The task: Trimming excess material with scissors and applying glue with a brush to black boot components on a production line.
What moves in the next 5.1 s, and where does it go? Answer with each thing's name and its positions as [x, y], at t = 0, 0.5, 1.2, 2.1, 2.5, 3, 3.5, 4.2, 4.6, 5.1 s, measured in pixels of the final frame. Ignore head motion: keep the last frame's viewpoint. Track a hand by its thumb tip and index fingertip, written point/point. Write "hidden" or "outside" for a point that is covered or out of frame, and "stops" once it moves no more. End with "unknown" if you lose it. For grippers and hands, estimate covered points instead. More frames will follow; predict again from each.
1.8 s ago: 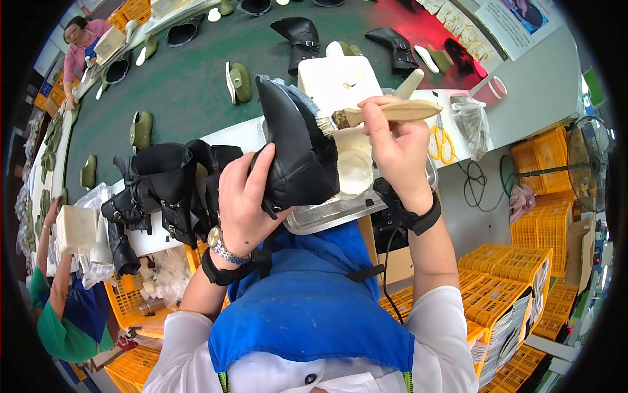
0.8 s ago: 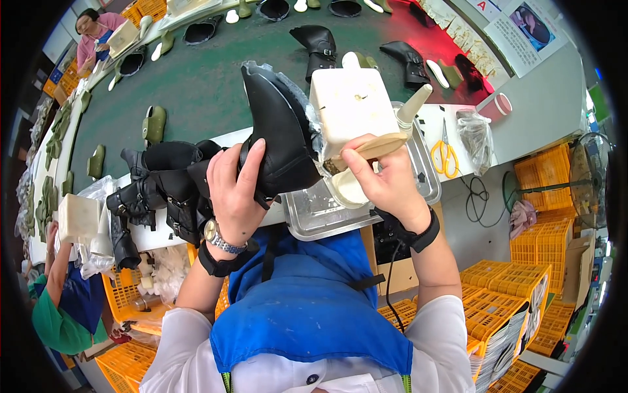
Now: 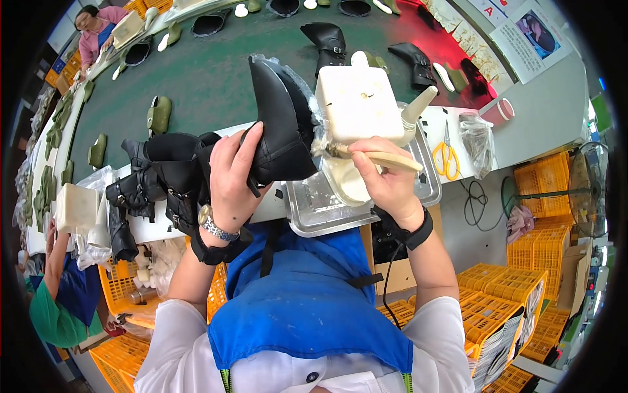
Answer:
wooden glue brush: [371, 155] [458, 109] [341, 154] [349, 165] [442, 133] [357, 201] [441, 194] [446, 194] [432, 202] [425, 201]
black buckled boot upper: [277, 136] [238, 146] [309, 234] [306, 238] [303, 213] [266, 133] [211, 14] [231, 79] stops
black buckled boot upper: [206, 147] [206, 147] [206, 147] [206, 147] [206, 147] [206, 147] [206, 147] [206, 147] [231, 174] [232, 181]
left hand: [261, 174]/[258, 128] [222, 167]/[234, 120] [259, 225]/[307, 214] [264, 226]/[309, 219] [266, 249]/[286, 173] [244, 167]/[245, 130] [206, 38]/[206, 3] [224, 50]/[232, 30] [255, 194]/[232, 159] [239, 181]/[216, 151]
right hand: [354, 153]/[353, 149] [465, 102]/[452, 97] [316, 174]/[308, 168] [329, 182]/[325, 175] [450, 133]/[433, 129] [347, 207]/[340, 196] [441, 194]/[438, 187] [453, 193]/[447, 185] [435, 201]/[430, 192] [425, 200]/[423, 188]

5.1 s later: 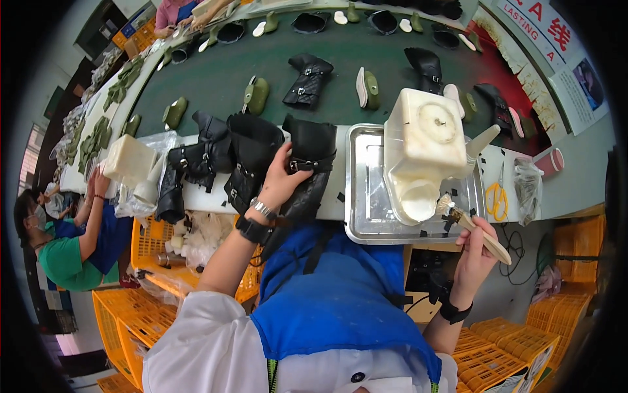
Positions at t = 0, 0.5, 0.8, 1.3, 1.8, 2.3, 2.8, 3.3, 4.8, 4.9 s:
wooden glue brush: [475, 229] [425, 182] [413, 175] [481, 201] [434, 205] [469, 196] [449, 204] [440, 185] [422, 194] [418, 195]
black buckled boot upper: [306, 172] [370, 169] [357, 154] [342, 163] [362, 198] [376, 214] [374, 211] [393, 203] [370, 159] [370, 158]
left hand: [308, 175]/[292, 143] [338, 221]/[335, 177] [355, 208]/[349, 169] [298, 194]/[308, 161] [316, 217]/[330, 193] [327, 233]/[351, 218] [321, 241]/[351, 215] [339, 239]/[358, 189] [339, 186]/[355, 162] [338, 185]/[354, 160]
right hand: [475, 228]/[475, 217] [402, 184]/[415, 172] [389, 171]/[401, 166] [477, 198]/[470, 181] [429, 205]/[430, 203] [463, 192]/[456, 192] [433, 202]/[430, 197] [427, 181]/[427, 180] [410, 187]/[408, 185] [404, 191]/[402, 189]

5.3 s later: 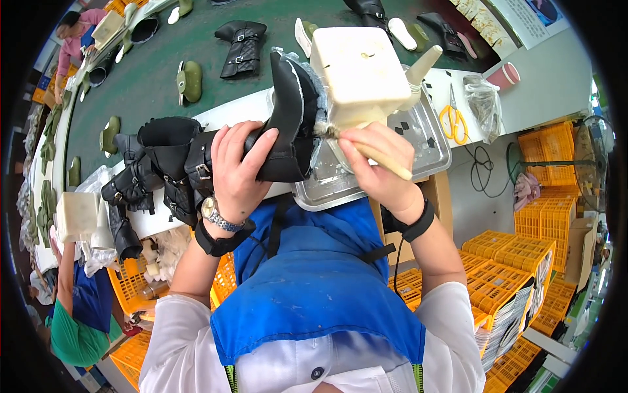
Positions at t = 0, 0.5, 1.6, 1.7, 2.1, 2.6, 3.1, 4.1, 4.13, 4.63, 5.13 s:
wooden glue brush: [363, 149] [359, 155] [385, 147] [394, 146] [442, 109] [375, 133] [375, 147] [420, 135] [428, 132] [419, 119] [441, 145]
black buckled boot upper: [272, 133] [261, 132] [294, 138] [283, 114] [310, 187] [319, 201] [314, 202] [302, 173] [302, 170] [284, 170] [126, 54]
left hand: [268, 159]/[272, 129] [260, 152]/[279, 130] [275, 174]/[269, 110] [257, 170]/[237, 95] [247, 186]/[296, 166] [263, 188]/[317, 174] [265, 199]/[303, 172] [265, 214]/[277, 148] [266, 214]/[273, 146] [254, 203]/[252, 147] [123, 78]/[118, 47]
right hand: [345, 139]/[348, 139] [342, 156]/[337, 157] [377, 149]/[379, 149] [386, 149]/[388, 149] [442, 100]/[425, 104] [351, 138]/[351, 135] [360, 154]/[363, 149] [412, 132]/[404, 135] [421, 128]/[410, 130] [416, 115]/[405, 115] [444, 139]/[435, 140]

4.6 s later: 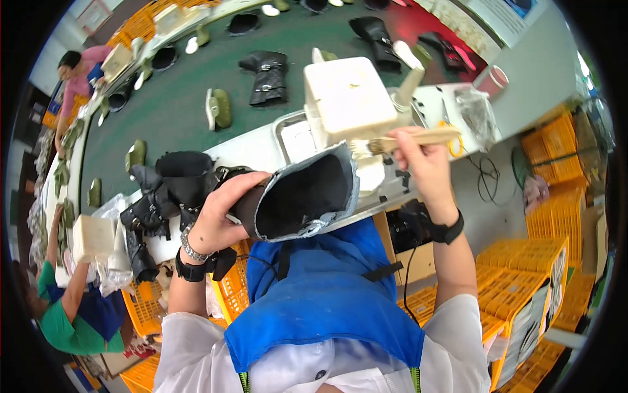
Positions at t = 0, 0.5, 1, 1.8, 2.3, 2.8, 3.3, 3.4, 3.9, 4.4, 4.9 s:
wooden glue brush: [404, 140] [430, 162] [444, 175] [424, 177] [435, 171] [402, 170] [396, 167] [403, 169] [401, 150] [400, 156] [387, 146]
black buckled boot upper: [289, 196] [143, 89] [178, 122] [193, 110] stops
black buckled boot upper: [185, 182] [185, 182] [185, 182] [194, 188] [163, 191] [314, 201] [306, 206] [311, 213] [335, 218] [325, 214] [311, 192]
left hand: [263, 224]/[259, 175] [142, 111]/[135, 82] [173, 142]/[172, 118] [219, 196]/[179, 184] [130, 210]/[166, 170] [303, 254]/[289, 184] [276, 250]/[294, 189] [276, 255]/[303, 197] [286, 252]/[320, 210] [280, 261]/[298, 196] [293, 241]/[277, 183]
right hand: [401, 137]/[392, 138] [432, 156]/[424, 158] [449, 167]/[441, 169] [429, 169]/[419, 168] [439, 164]/[431, 161] [392, 167]/[391, 168] [387, 170]/[389, 172] [395, 168]/[397, 170] [388, 147]/[382, 149] [381, 159]/[382, 161] [373, 145]/[373, 147]

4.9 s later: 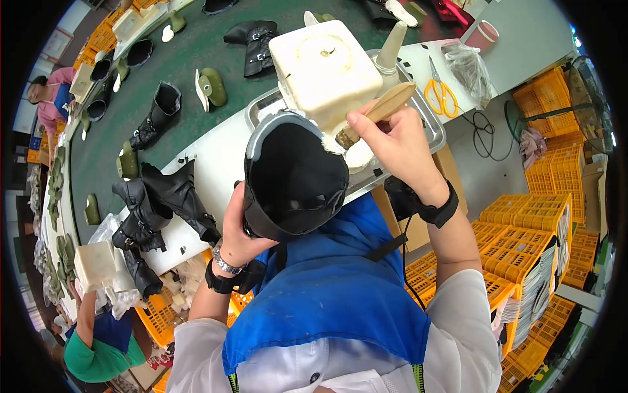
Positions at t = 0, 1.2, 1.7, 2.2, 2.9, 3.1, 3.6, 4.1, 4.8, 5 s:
wooden glue brush: [371, 116] [353, 121] [354, 125] [308, 156] [343, 136] [336, 140] [346, 117] [351, 126] [422, 94] [369, 85]
black buckled boot upper: [292, 180] [273, 167] [265, 160] [215, 145] [244, 145] [252, 147] [259, 157] [244, 136] [258, 181] [283, 200]
left hand: [283, 236]/[254, 177] [270, 216]/[246, 181] [266, 212]/[241, 180] [233, 189]/[209, 168] [240, 176]/[242, 170] [244, 181]/[244, 174] [252, 193]/[236, 182] [245, 189]/[204, 159] [208, 191]/[228, 162] [224, 197]/[243, 172]
right hand: [353, 118]/[354, 119] [335, 125]/[338, 125] [333, 125]/[332, 125] [291, 162]/[293, 159] [333, 129]/[326, 134] [315, 143]/[315, 144] [322, 117]/[324, 114] [324, 127]/[326, 121] [413, 85]/[402, 88] [364, 78]/[350, 83]

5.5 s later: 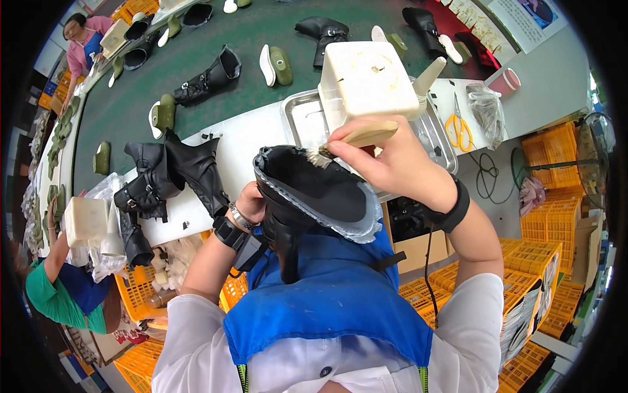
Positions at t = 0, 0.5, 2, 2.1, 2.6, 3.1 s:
wooden glue brush: [355, 140] [372, 157] [393, 124] [401, 124] [477, 150] [480, 167]
black buckled boot upper: [304, 206] [308, 210] [326, 219] [323, 215] [102, 120] [126, 116]
left hand: [259, 191]/[284, 176] [259, 200]/[287, 178] [279, 223]/[295, 185] [277, 222]/[294, 185] [87, 133]/[85, 111] [130, 132]/[118, 121]
right hand: [335, 148]/[335, 145] [361, 165]/[368, 165] [379, 120]/[382, 138] [391, 119]/[392, 133] [486, 140]/[474, 142] [490, 155]/[476, 162]

